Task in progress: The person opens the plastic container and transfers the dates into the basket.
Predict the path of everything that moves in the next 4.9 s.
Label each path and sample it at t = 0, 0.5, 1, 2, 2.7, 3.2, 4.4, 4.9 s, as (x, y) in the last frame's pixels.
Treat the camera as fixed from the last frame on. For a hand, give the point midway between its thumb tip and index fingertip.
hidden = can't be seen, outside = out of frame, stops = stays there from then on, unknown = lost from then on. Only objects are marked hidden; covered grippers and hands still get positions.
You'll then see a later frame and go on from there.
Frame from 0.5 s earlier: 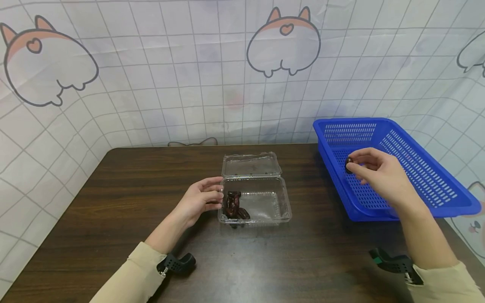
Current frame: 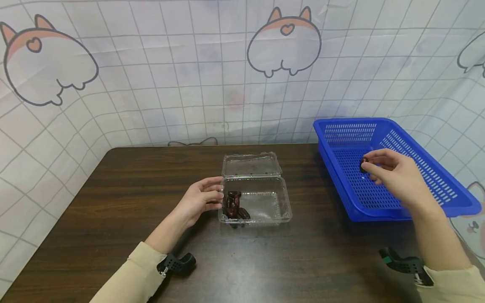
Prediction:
dark brown date: (363, 165) (375, 166) (386, 169) (371, 188) stops
right hand: (358, 162) (368, 164) (377, 165) (373, 165) (346, 158) (319, 160) (278, 179) (265, 188)

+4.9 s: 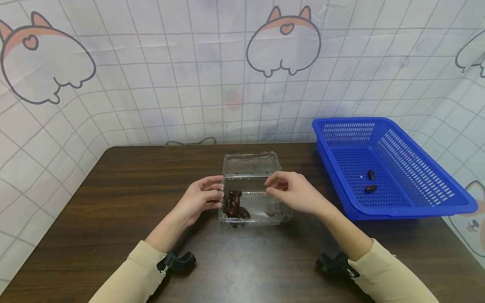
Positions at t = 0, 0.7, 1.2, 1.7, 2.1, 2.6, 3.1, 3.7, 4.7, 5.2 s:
dark brown date: (245, 213) (245, 213) (245, 213) (245, 213) (245, 213) (244, 210) (245, 201) (247, 195) (263, 189) (277, 181)
right hand: (265, 187) (250, 193) (246, 195) (244, 201) (243, 208) (245, 209) (245, 200) (246, 195) (262, 188) (276, 181)

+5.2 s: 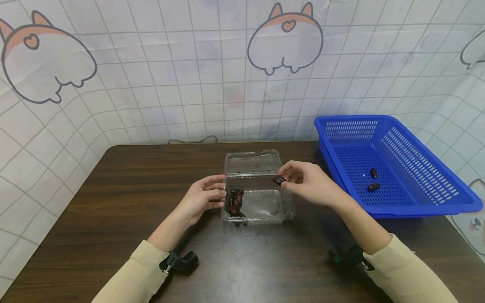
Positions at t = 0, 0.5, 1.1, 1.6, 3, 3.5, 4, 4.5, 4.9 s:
dark brown date: (279, 180) (294, 173) (309, 167) (324, 164) (351, 163) (358, 167) (357, 176) (355, 185) (355, 185)
right hand: (278, 180) (291, 173) (307, 167) (320, 164) (349, 163) (355, 165) (353, 165) (341, 164) (331, 165)

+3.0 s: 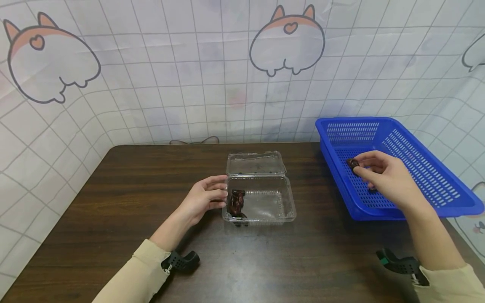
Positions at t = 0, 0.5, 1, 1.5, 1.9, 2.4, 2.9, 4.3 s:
dark brown date: (352, 164) (360, 168) (358, 177) (356, 186) stops
right hand: (350, 165) (356, 167) (354, 167) (342, 166) (332, 166) (324, 165) (308, 169) (267, 188)

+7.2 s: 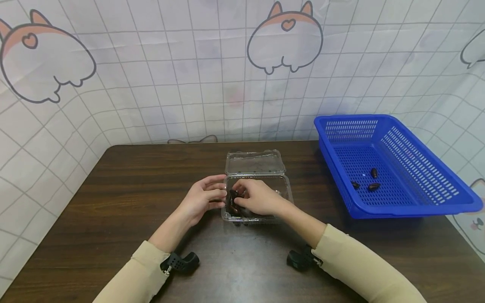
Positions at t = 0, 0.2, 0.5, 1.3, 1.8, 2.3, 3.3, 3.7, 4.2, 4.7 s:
dark brown date: (236, 193) (236, 193) (236, 194) (237, 194) (242, 195) (247, 193) (258, 187) (268, 182) (281, 173) (293, 169)
right hand: (233, 193) (233, 192) (234, 193) (239, 191) (245, 189) (249, 188) (260, 182) (269, 177) (282, 169) (295, 165)

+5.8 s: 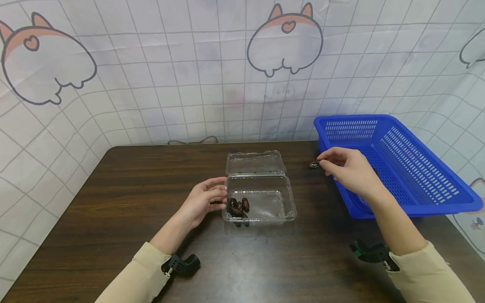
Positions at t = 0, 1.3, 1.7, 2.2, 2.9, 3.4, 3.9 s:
dark brown date: (314, 165) (327, 162) (335, 161) (352, 162) (360, 170) (364, 196) (364, 196)
right hand: (315, 161) (328, 159) (337, 157) (353, 157) (359, 165) (352, 162) (332, 159)

